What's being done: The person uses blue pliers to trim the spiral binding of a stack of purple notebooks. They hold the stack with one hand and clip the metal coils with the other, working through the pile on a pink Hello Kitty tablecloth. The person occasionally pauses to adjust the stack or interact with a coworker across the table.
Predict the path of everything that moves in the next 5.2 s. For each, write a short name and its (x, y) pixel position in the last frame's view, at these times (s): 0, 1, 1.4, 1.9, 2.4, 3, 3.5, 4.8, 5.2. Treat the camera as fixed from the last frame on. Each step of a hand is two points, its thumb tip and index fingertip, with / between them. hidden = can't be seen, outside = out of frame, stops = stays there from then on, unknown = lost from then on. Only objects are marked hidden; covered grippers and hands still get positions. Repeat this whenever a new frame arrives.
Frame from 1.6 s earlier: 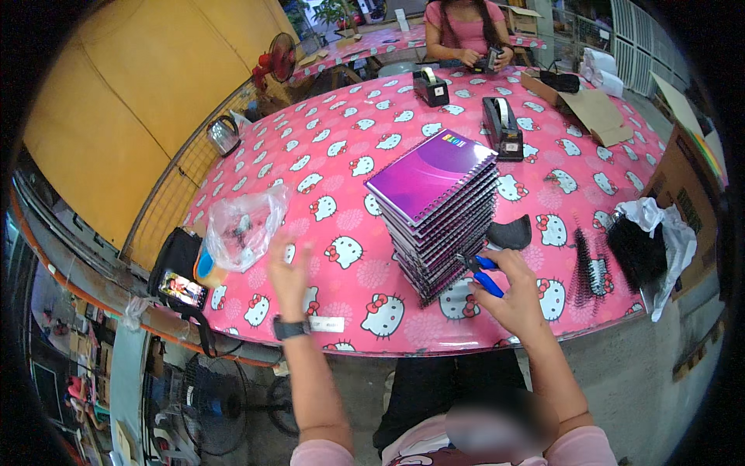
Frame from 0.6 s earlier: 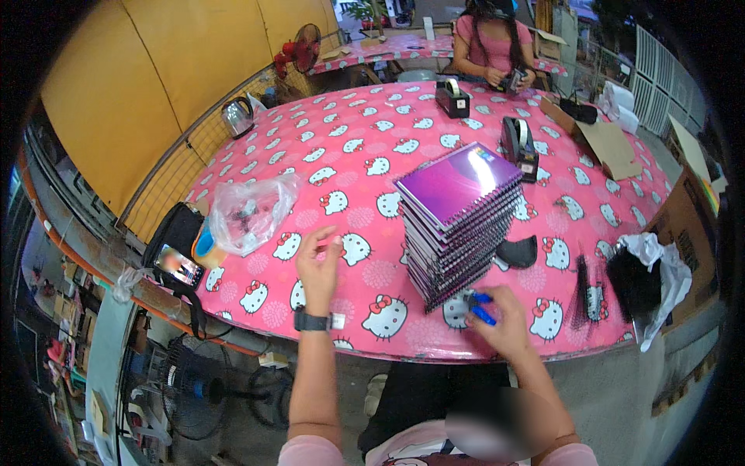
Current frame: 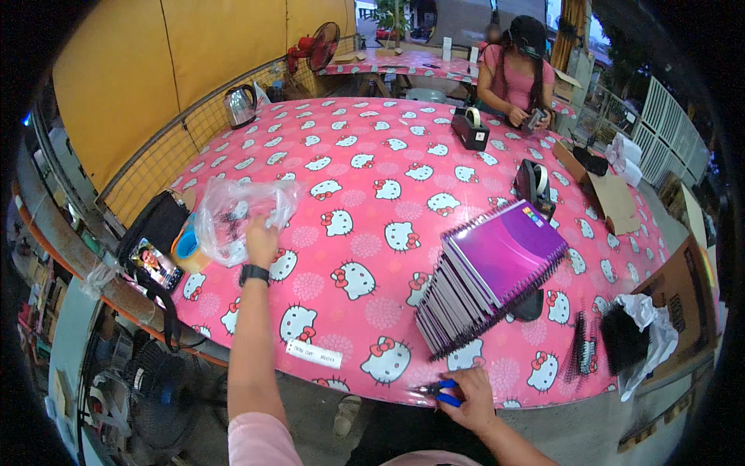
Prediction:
blue-handled pliers: (440, 391) (449, 413) (454, 406) (442, 393) (469, 374) (484, 334) (486, 337) (476, 345) (472, 344)
clear plastic bag: (239, 221) (249, 223) (251, 212) (242, 217) stops
left hand: (272, 227)/(269, 214) (240, 188)/(239, 187) (231, 180)/(233, 177) (263, 228)/(253, 209) (414, 332)/(391, 293) (459, 329)/(455, 309) (459, 331)/(453, 310) (441, 335)/(434, 317) (459, 336)/(444, 320)
right hand: (441, 402)/(447, 376) (445, 428)/(456, 402) (450, 409)/(455, 389) (439, 403)/(449, 379) (458, 383)/(468, 366) (490, 353)/(506, 326) (495, 354)/(508, 329) (485, 361)/(500, 338) (479, 359)/(492, 342)

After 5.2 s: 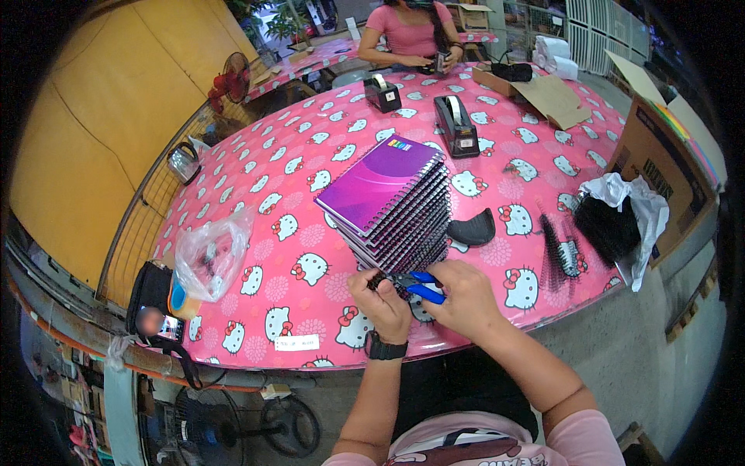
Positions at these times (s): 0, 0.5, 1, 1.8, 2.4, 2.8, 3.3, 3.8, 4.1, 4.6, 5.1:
blue-handled pliers: (418, 285) (420, 289) (425, 290) (431, 293) (475, 282) (463, 285) (477, 284) stops
left hand: (386, 280)/(373, 271) (377, 280)/(376, 277) (373, 275)/(374, 276) (365, 269)/(376, 280) (283, 276)/(299, 282) (202, 267)/(198, 263) (317, 222)/(313, 219) (296, 229)/(300, 231) stops
right hand: (426, 296)/(432, 276) (434, 300)/(435, 274) (434, 306)/(437, 275) (437, 304)/(441, 284) (473, 294)/(480, 271) (464, 299)/(474, 270) (484, 82)/(473, 60) (453, 62)/(454, 52) (456, 61)/(457, 54) (459, 63)/(463, 55) (371, 63)/(365, 58)

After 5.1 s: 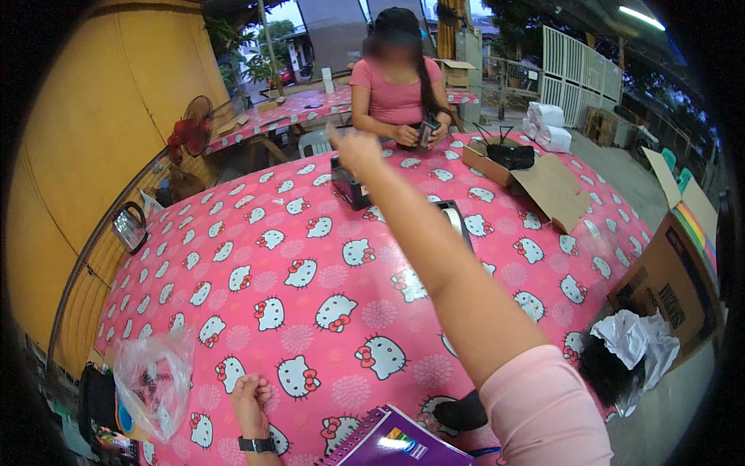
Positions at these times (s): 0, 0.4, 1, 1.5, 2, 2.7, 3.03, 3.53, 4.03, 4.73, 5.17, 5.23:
left hand: (250, 378)/(254, 378) (253, 373)/(255, 374) (261, 361)/(262, 361) stops
right hand: (341, 146)/(333, 136) (354, 269)/(344, 261) (475, 344)/(471, 329) (478, 331)/(473, 324) (471, 334)/(466, 328) (472, 337)/(466, 331) (472, 337)/(466, 328) (471, 339)/(466, 331) (472, 340)/(465, 331) (471, 338)/(466, 331) (473, 306)/(471, 283) (468, 274)/(470, 244)

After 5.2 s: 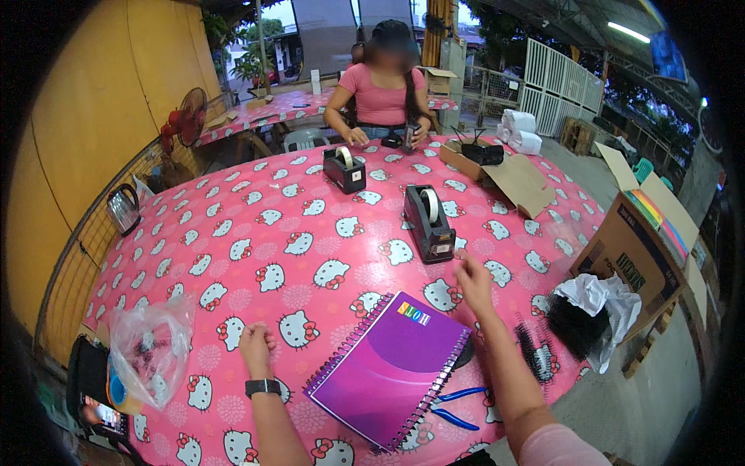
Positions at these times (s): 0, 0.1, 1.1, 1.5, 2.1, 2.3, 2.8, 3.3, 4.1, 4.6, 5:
left hand: (261, 325)/(262, 324) (262, 325)/(263, 324) (264, 328)/(265, 327) (265, 328)/(266, 326) (260, 319)/(260, 319) (257, 319)/(257, 317) (242, 362)/(247, 360) (253, 342)/(256, 341) (259, 326)/(263, 321) stops
right hand: (454, 267)/(453, 248) (450, 239)/(451, 215) (412, 174)/(413, 154) (416, 168)/(418, 152) (483, 286)/(483, 256) (484, 381)/(483, 367) (484, 378)/(480, 371) (484, 373)/(481, 366) (484, 352)/(483, 347) (485, 348)/(484, 342) (438, 202)/(442, 168)

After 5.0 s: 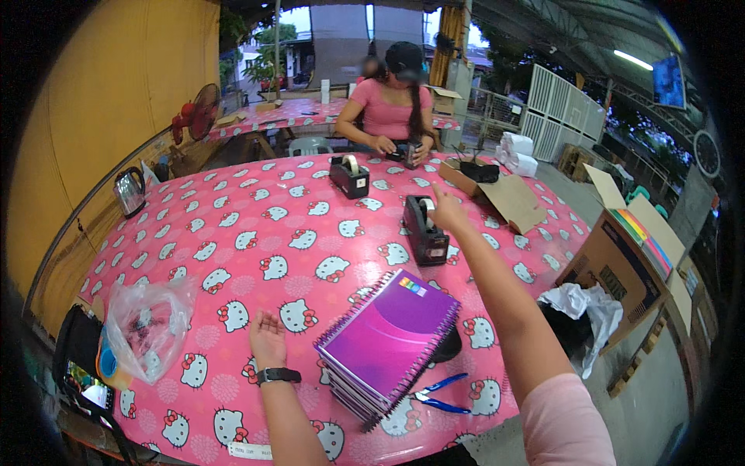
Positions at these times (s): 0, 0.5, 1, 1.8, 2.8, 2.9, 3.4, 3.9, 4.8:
strip of clear tape: hidden hidden hidden hidden hidden hidden hidden (446, 242) (447, 117)
left hand: (257, 314)/(260, 310) (264, 319)/(266, 316) (260, 317)/(264, 311) (257, 317)/(261, 311) (244, 411)/(267, 376) outside/(472, 435) (428, 244)/(430, 251) (438, 229)/(433, 223) outside
right hand: (433, 212)/(438, 182) (409, 194)/(413, 171) (415, 216)/(416, 207) (434, 227)/(435, 236) (458, 321)/(459, 325) (461, 319)/(462, 324) (457, 321)/(460, 327) (492, 300)/(493, 299) (454, 131)/(444, 114)

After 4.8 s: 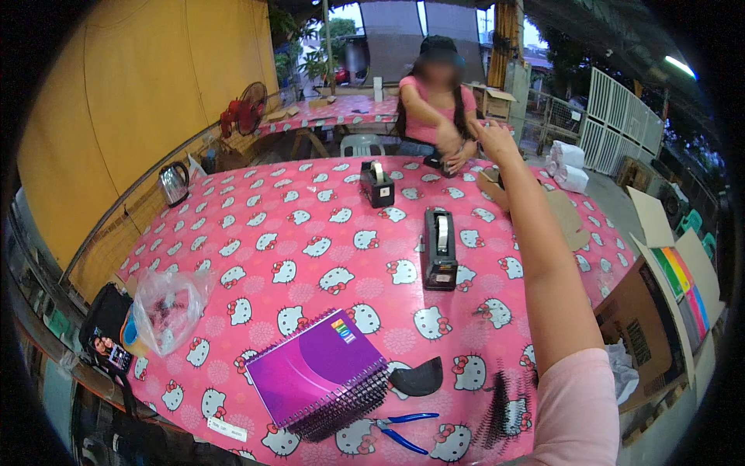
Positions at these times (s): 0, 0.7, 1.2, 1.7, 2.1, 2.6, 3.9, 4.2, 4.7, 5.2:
right hand: (482, 140)/(470, 120) (479, 140)/(467, 112) (473, 141)/(461, 114) (476, 154)/(473, 137) (469, 171)/(472, 161) (466, 176)/(468, 161) (469, 176)/(470, 160) (455, 171)/(466, 155) (467, 188)/(468, 167) (465, 190)/(465, 169)

